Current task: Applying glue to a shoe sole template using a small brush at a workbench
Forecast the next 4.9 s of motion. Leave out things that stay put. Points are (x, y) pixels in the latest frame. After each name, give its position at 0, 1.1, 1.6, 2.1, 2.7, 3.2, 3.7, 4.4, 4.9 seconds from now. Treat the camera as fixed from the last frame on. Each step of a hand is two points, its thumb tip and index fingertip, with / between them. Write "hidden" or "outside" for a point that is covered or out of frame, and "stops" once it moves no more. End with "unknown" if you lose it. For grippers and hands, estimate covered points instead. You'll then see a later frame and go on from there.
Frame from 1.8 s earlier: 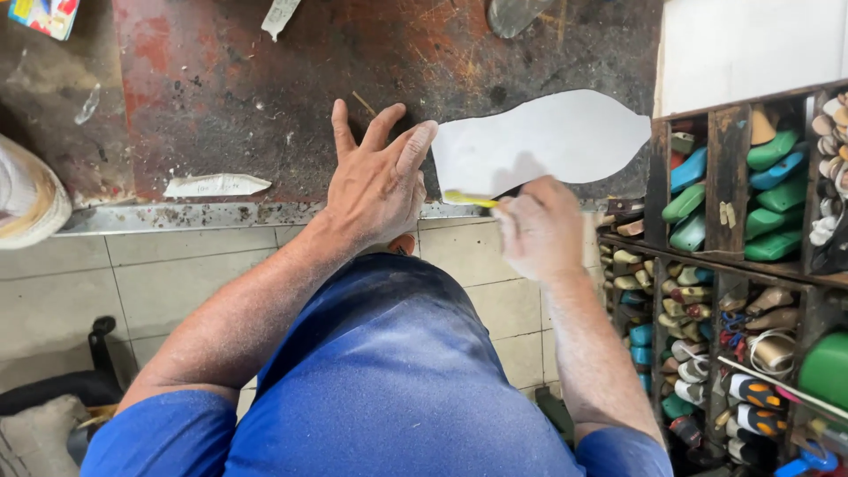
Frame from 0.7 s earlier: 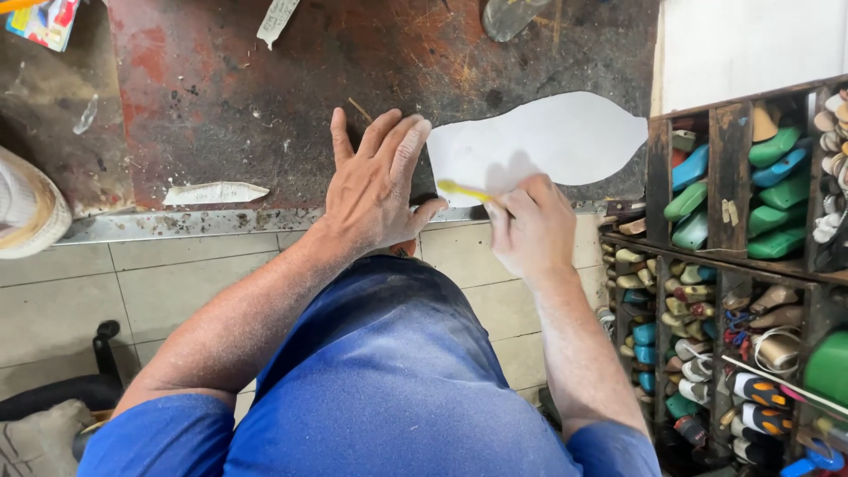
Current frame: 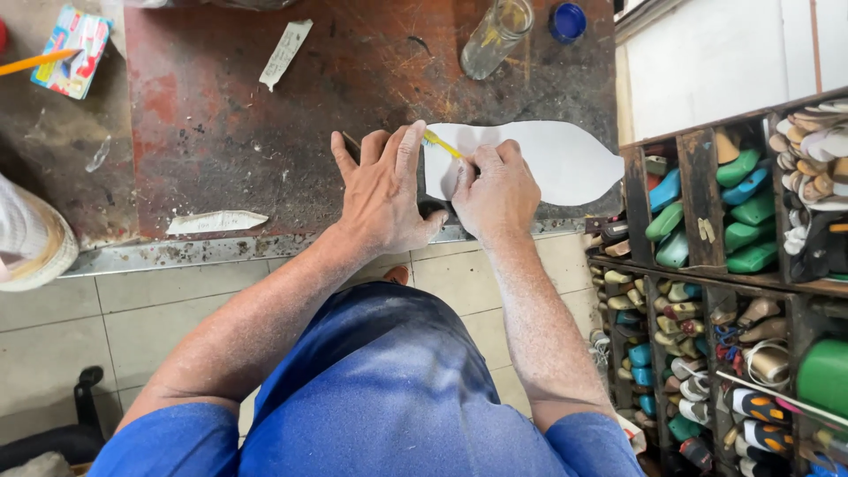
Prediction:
yellow and blue toothbrush: (457, 155) (469, 170) (535, 172) (486, 220) (486, 218) (464, 167) (495, 193) (457, 174) (571, 181)
left hand: (435, 219)/(417, 122) (433, 200)/(427, 106) (438, 205)/(432, 114) (438, 203)/(437, 117) (435, 205)/(436, 123) (415, 203)/(436, 122) (438, 206)/(441, 128) (439, 204)/(431, 115) (440, 205)/(436, 114)
right hand: (464, 165)/(474, 168) (470, 176)/(477, 182) (534, 183)/(543, 188) (488, 226)/(499, 229) (488, 221)/(497, 230) (466, 175)/(479, 176) (498, 198)/(505, 206) (464, 186)/(471, 188) (574, 191)/(582, 195)

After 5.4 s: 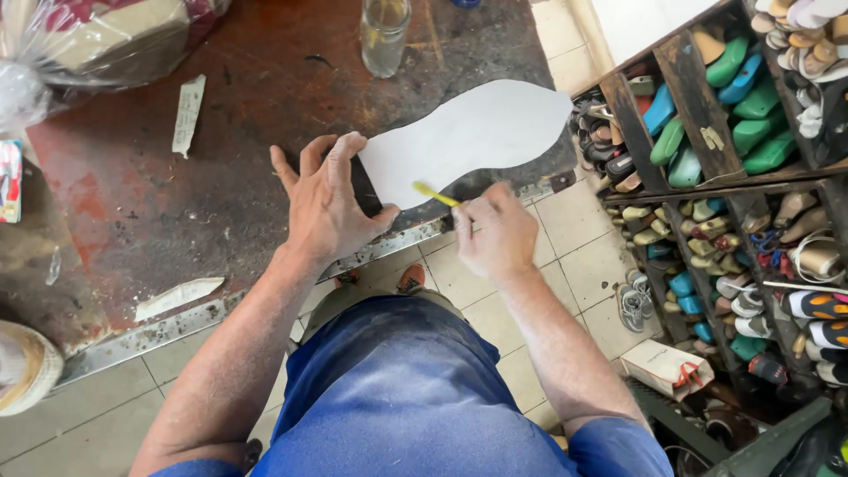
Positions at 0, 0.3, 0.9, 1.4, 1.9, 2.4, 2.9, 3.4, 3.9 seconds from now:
yellow and blue toothbrush: (452, 203) (515, 126) (587, 120) (589, 131) (446, 188) (429, 178) (415, 169) (462, 149) (486, 191)
white shoe sole template: (461, 136) (466, 137) (472, 135) (473, 136) (472, 143) (449, 138) (428, 137) (425, 139) (436, 139)
left hand: (387, 217)/(358, 142) (388, 217)/(362, 144) (395, 217)/(367, 141) (396, 217)/(366, 144) (393, 220)/(365, 147) (387, 218)/(350, 145) (382, 212)/(341, 138) stops
right hand: (455, 211)/(462, 217) (514, 134)/(517, 152) (591, 130)/(596, 137) (594, 135)/(601, 149) (454, 190)/(459, 199) (440, 187)/(449, 192) (426, 173)/(432, 186) (469, 161)/(477, 163) (494, 193)/(501, 213)

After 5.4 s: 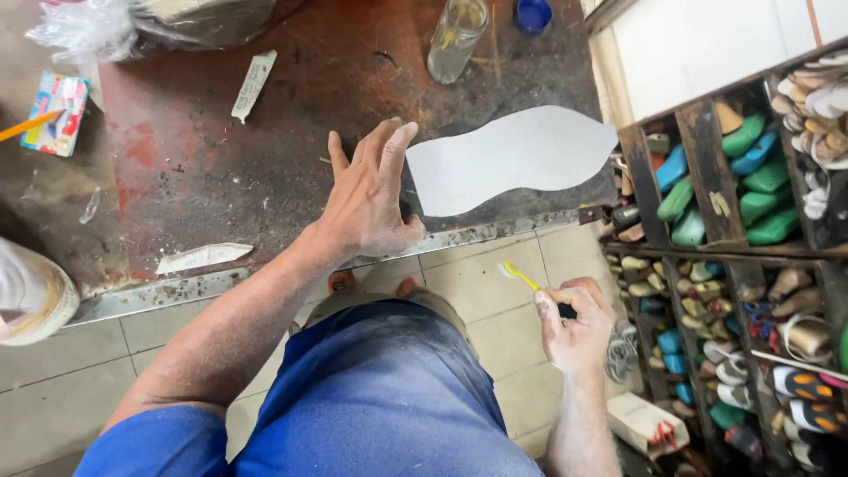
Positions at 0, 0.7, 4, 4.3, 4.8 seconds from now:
yellow and blue toothbrush: (535, 288) (499, 255) (351, 340) (426, 344) (471, 183)
white shoe sole template: (509, 156) (531, 175) hidden hidden hidden
left hand: (407, 223)/(411, 125) (430, 238)/(458, 164) outside outside (246, 370)/(217, 346)
right hand: (539, 293)/(544, 296) (503, 254)/(513, 264) (370, 350)/(380, 348) (434, 348)/(443, 343) (492, 200)/(490, 180)

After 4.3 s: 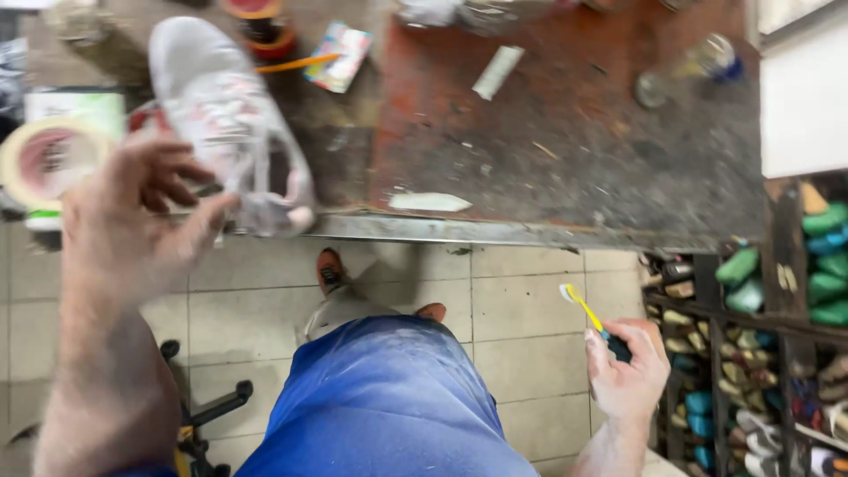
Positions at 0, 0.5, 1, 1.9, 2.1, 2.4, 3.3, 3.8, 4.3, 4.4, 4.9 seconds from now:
yellow and blue toothbrush: (594, 321) (660, 192) (627, 178) stops
clear glass jar: (682, 73) (682, 73) (682, 73) (779, 120) (789, 175) (790, 234) (808, 315) outside outside outside outside
blue jar lid: (729, 68) (729, 68) (729, 68) (838, 99) (834, 162) outside outside outside outside outside outside
left hand: (235, 204)/(186, 146) (449, 303)/(439, 274) (556, 196)/(555, 159) (766, 155)/(766, 125) (786, 201)/(781, 170) (795, 264)/(780, 230) (827, 340)/(847, 307) outside outside outside outside
right hand: (594, 327)/(603, 325) (662, 210)/(666, 191) (725, 100)/(751, 72) (814, 138)/(846, 80) (824, 191)/(834, 151) (844, 261)/outside outside outside outside outside outside

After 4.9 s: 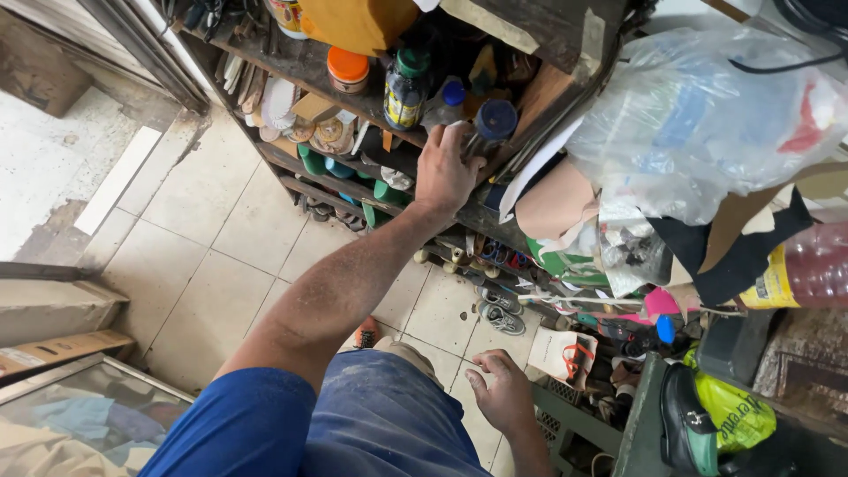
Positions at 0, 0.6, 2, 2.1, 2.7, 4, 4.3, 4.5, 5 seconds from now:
left hand: (478, 162)/(468, 126) (431, 229)/(429, 217) outside outside outside outside unknown
right hand: (469, 370)/(473, 363) (438, 340)/(438, 329) outside outside outside outside outside outside (551, 445)/(557, 429)

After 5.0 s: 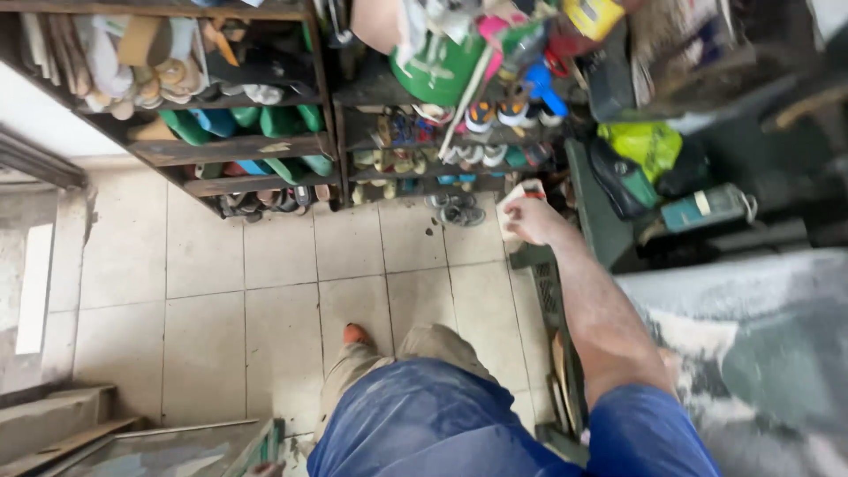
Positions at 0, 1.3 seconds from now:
left hand: (287, 442)/(281, 456) (398, 316)/(383, 326)
right hand: (504, 226)/(503, 214) outside

